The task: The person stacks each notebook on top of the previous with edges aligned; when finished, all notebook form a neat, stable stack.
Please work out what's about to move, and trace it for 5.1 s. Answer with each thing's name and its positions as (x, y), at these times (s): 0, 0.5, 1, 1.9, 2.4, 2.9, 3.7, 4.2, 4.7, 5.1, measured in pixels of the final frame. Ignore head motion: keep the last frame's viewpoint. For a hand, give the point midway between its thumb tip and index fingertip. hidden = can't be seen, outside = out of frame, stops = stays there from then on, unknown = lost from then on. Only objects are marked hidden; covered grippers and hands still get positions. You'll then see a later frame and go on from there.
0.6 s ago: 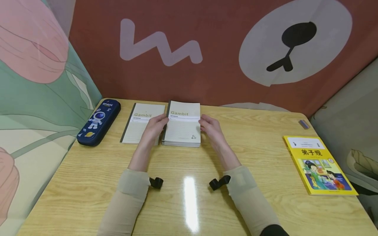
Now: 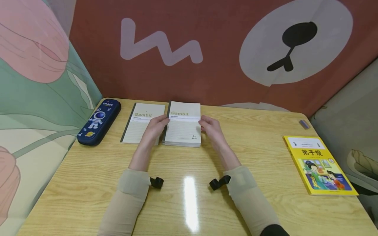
left hand: (169, 117) (169, 117) (171, 117) (160, 110) (146, 103) (135, 105) (129, 109) (125, 111) stops
right hand: (202, 118) (202, 118) (203, 117) (203, 114) (177, 104) (154, 105) (154, 109) (156, 112) stops

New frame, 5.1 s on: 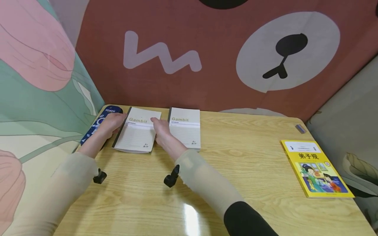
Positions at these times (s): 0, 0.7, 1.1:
white Gambit notebook: (138, 129) (138, 122) (154, 117)
left hand: (126, 115) (124, 107) (137, 104)
right hand: (157, 119) (161, 114) (175, 111)

